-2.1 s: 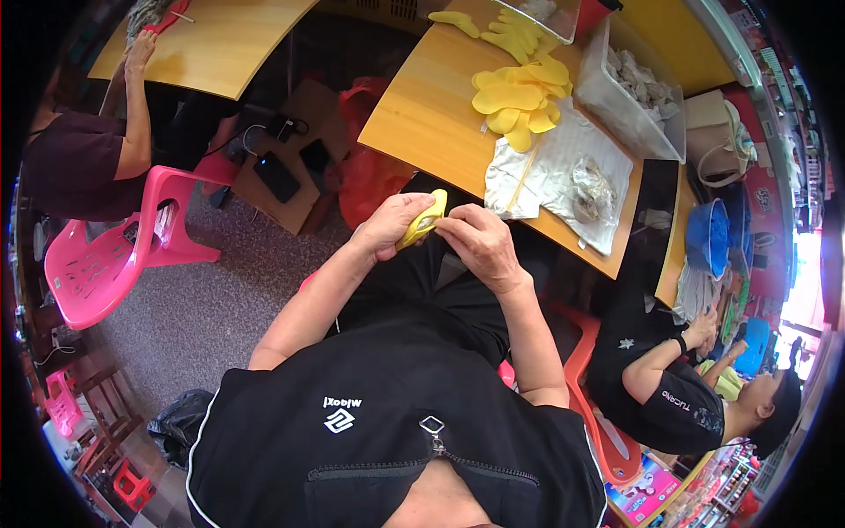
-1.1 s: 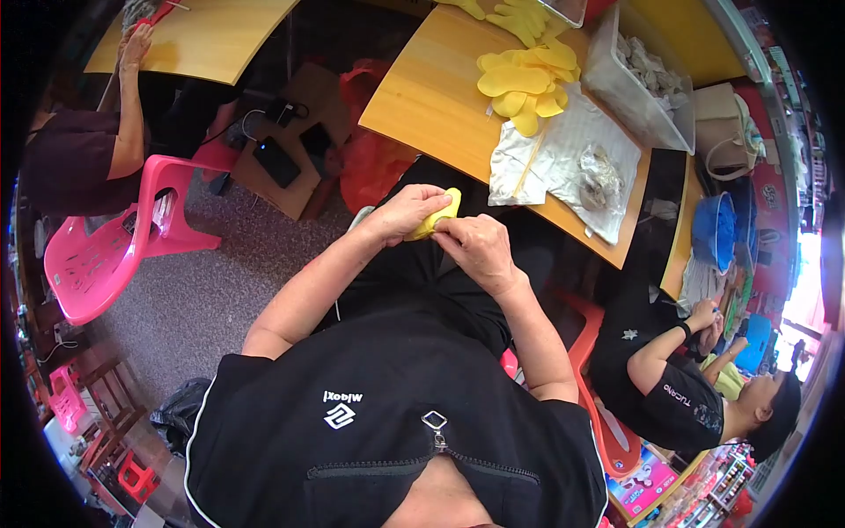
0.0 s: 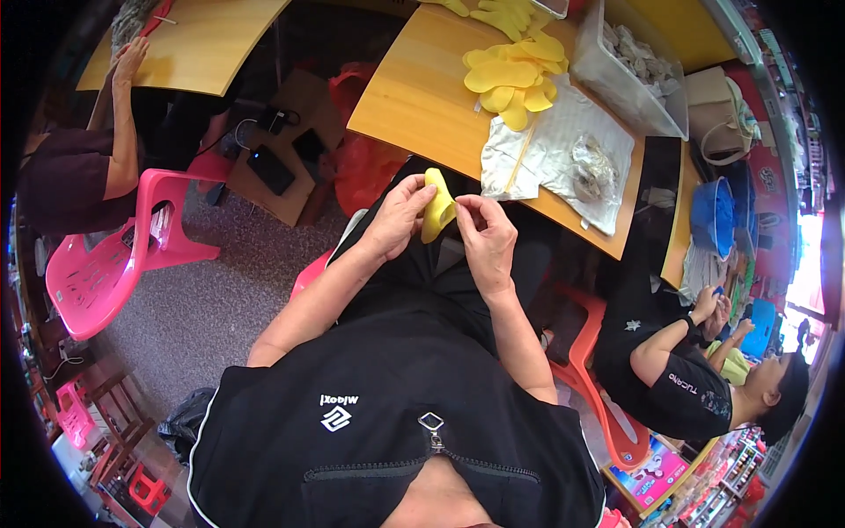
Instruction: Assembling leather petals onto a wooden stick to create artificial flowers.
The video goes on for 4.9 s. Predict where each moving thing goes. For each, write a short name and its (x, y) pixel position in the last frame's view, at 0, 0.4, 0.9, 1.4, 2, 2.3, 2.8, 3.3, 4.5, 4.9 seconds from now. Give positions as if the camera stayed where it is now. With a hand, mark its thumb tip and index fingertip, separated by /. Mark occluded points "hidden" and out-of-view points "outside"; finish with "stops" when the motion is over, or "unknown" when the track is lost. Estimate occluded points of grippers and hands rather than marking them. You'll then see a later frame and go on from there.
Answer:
stuffed yellow fabric piece: (437, 205) (433, 192) (434, 200) (436, 190) (447, 116) (451, 115) (437, 141) (444, 179) (446, 127) (435, 165)
left hand: (431, 185)/(437, 183) (424, 178)/(429, 169) (432, 195)/(432, 181) (423, 184)/(424, 177) (405, 196)/(413, 194) (407, 194)/(415, 194) (413, 160)/(427, 157) (440, 185)/(444, 171) (401, 182)/(409, 179) (421, 160)/(422, 149)
right hand: (461, 207)/(463, 202) (442, 214)/(446, 205) (441, 215)/(442, 213) (449, 203)/(467, 186) (457, 121)/(463, 107) (460, 126)/(465, 121) (450, 147)/(454, 144) (452, 191)/(462, 165) (453, 128)/(461, 123) (446, 164)/(440, 159)

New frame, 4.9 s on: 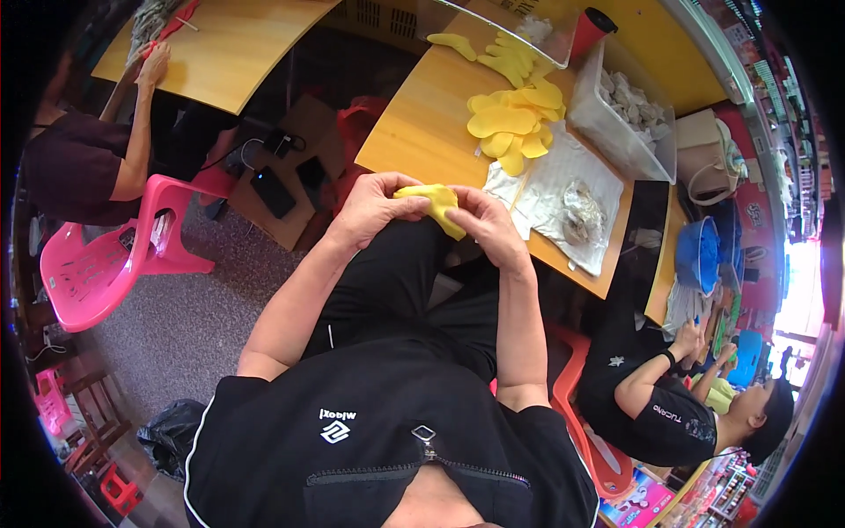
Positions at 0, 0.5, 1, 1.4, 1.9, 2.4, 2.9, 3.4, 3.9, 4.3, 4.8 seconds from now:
stuffed yellow fabric piece: (436, 205) (445, 230) (476, 6) (521, 20) (514, 40) (530, 30) (530, 30) hidden hidden hidden hidden
left hand: (424, 200)/(425, 189) (443, 243)/(442, 226) (482, 9)/(481, 5) (524, 16)/(525, 13) (516, 38)/(518, 39) (562, 14)/(560, 5) (401, 250)/(407, 252) (327, 264)/(328, 256) (309, 321)/(300, 313) (307, 332)/(294, 332) (311, 332)/(298, 332)
right hand: (448, 206)/(441, 200) (451, 246)/(454, 230) (422, 293)/(412, 284) (419, 286)/(414, 287) (424, 281)/(420, 281) (425, 272)/(424, 274) (545, 223)/(545, 218) (525, 261)/(521, 255) (444, 295)/(446, 283) (436, 314)/(434, 307) (410, 335)/(409, 327)

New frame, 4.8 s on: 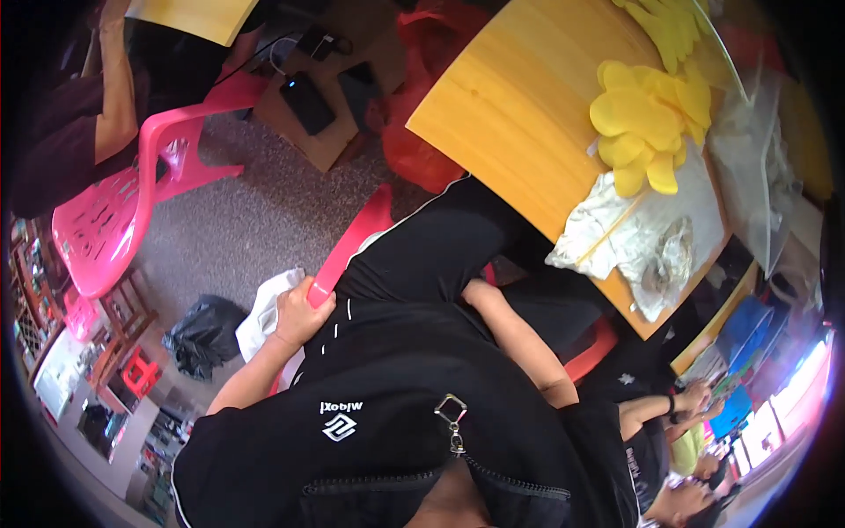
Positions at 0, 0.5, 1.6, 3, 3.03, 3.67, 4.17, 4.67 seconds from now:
flat yellow fabric piece: hidden hidden hidden (513, 265) (516, 260) (515, 289) (507, 291) (499, 292)
left hand: (332, 294)/(318, 292) (329, 283)/(315, 278) (402, 205)/(404, 152) (527, 254)/(526, 242) (520, 263)/(518, 250) (498, 286)/(501, 277) (500, 295)/(488, 285) (485, 278)/(490, 272)
right hand: (440, 295)/(442, 281) (447, 277)/(450, 262) (453, 281)/(463, 264) (537, 272)/(539, 252) (549, 276)/(543, 256) (523, 293)/(522, 277) (502, 301)/(508, 291) (501, 304)/(510, 297)

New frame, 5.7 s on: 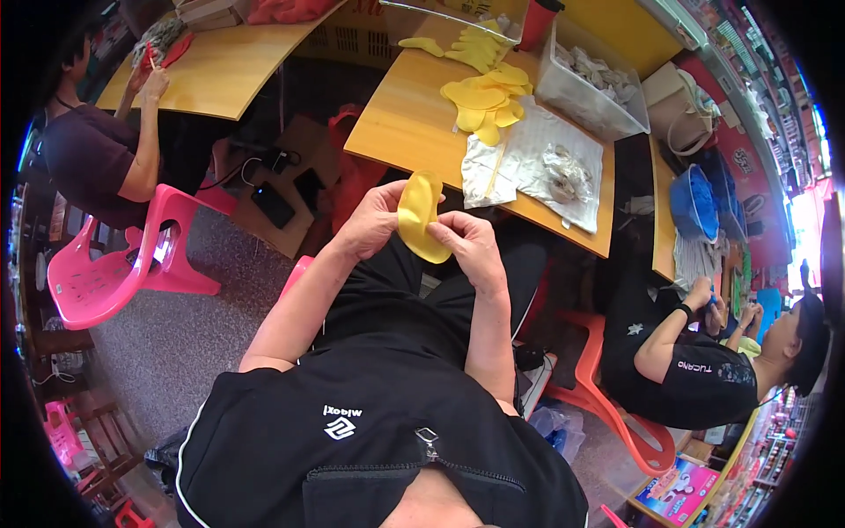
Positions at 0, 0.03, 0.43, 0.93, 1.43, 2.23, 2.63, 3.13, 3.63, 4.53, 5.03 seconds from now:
flat yellow fabric piece: (420, 218) (419, 217) (417, 216) (422, 211) (432, 222) (423, 222) (434, 227) (423, 209) (415, 202) stops
left hand: (425, 207)/(433, 193) (425, 206)/(433, 192) (416, 198)/(423, 189) (422, 197)/(426, 191) (427, 212)/(430, 206) (413, 199)/(424, 201) (421, 214)/(436, 214) (421, 215)/(429, 213) (415, 210)/(410, 200) (412, 195)/(409, 187) (402, 191)/(411, 187)
right hand: (432, 225)/(431, 225) (429, 228)/(428, 229) (424, 226)/(425, 225) (431, 212)/(434, 207) (449, 208)/(452, 207) (429, 214)/(431, 207) (431, 218)/(432, 210) (435, 210)/(435, 203) (427, 208)/(429, 210) (407, 220)/(408, 216) (445, 203)/(445, 193)

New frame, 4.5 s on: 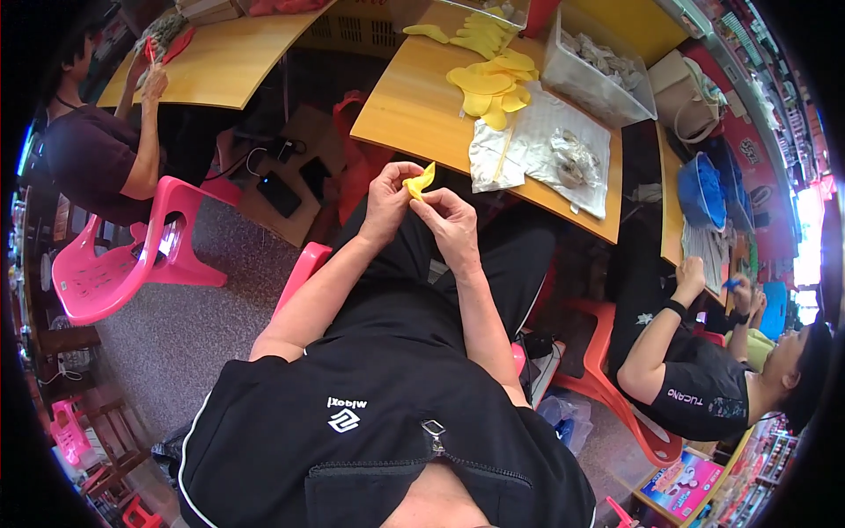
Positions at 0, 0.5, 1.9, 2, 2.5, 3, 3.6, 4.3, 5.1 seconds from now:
flat yellow fabric piece: (419, 182) (417, 185) (431, 192) (426, 187) (426, 188) (424, 191) (440, 207) (419, 176) (426, 200)
left hand: (420, 179)/(417, 172) (411, 176)/(419, 172) (426, 185)/(432, 178) (423, 182)/(426, 175) (419, 183)/(427, 182) (423, 184)/(428, 179) (443, 218)/(451, 211) (428, 192)/(439, 182) (424, 180)/(429, 178)
right hand: (415, 204)/(417, 201) (454, 187)/(454, 177) (449, 192)/(456, 183) (424, 204)/(441, 184) (424, 200)/(427, 191) (427, 200)/(429, 193) (446, 191)/(436, 194) (466, 189)/(465, 182) (444, 198)/(445, 192)

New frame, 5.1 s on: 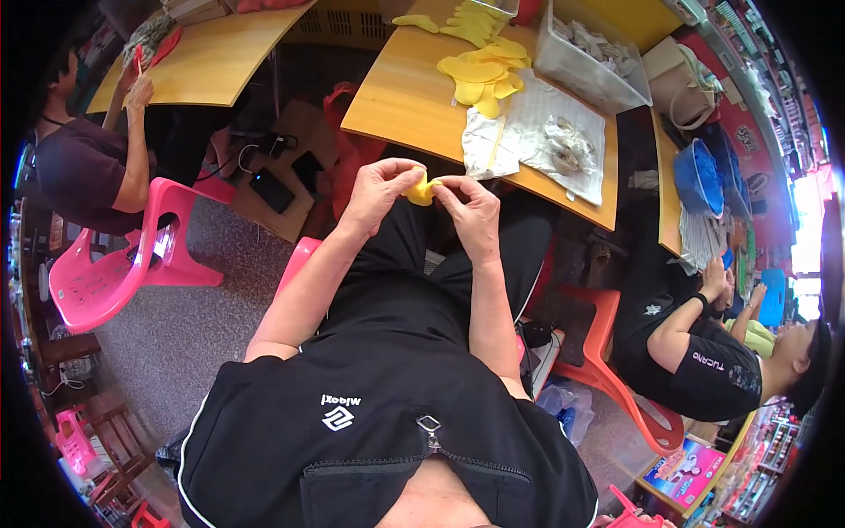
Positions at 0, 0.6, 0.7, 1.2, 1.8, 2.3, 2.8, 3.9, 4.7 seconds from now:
flat yellow fabric piece: (420, 190) (411, 171) (412, 173) (434, 173) (413, 189) (382, 165) (411, 179) (353, 145) (356, 149)
wooden stick: (496, 144) (496, 144) (496, 144) (496, 144) (496, 144) (524, 134) (419, 146) (394, 185) (415, 183)
left hand: (418, 170)/(422, 168) (388, 150)/(392, 147) (391, 153)/(395, 151) (422, 184)/(425, 180) (409, 178)/(411, 179) (382, 159)/(386, 155) (410, 172)/(419, 172) (338, 134)/(357, 133) (338, 136)/(357, 134)
right hand: (438, 188)/(440, 182) (446, 174)/(447, 176) (429, 188)/(434, 177) (442, 181)/(442, 180) (442, 198)/(440, 191) (524, 145)/(526, 139) (425, 192)/(434, 187) (429, 214)/(422, 207) (446, 217)/(437, 211)

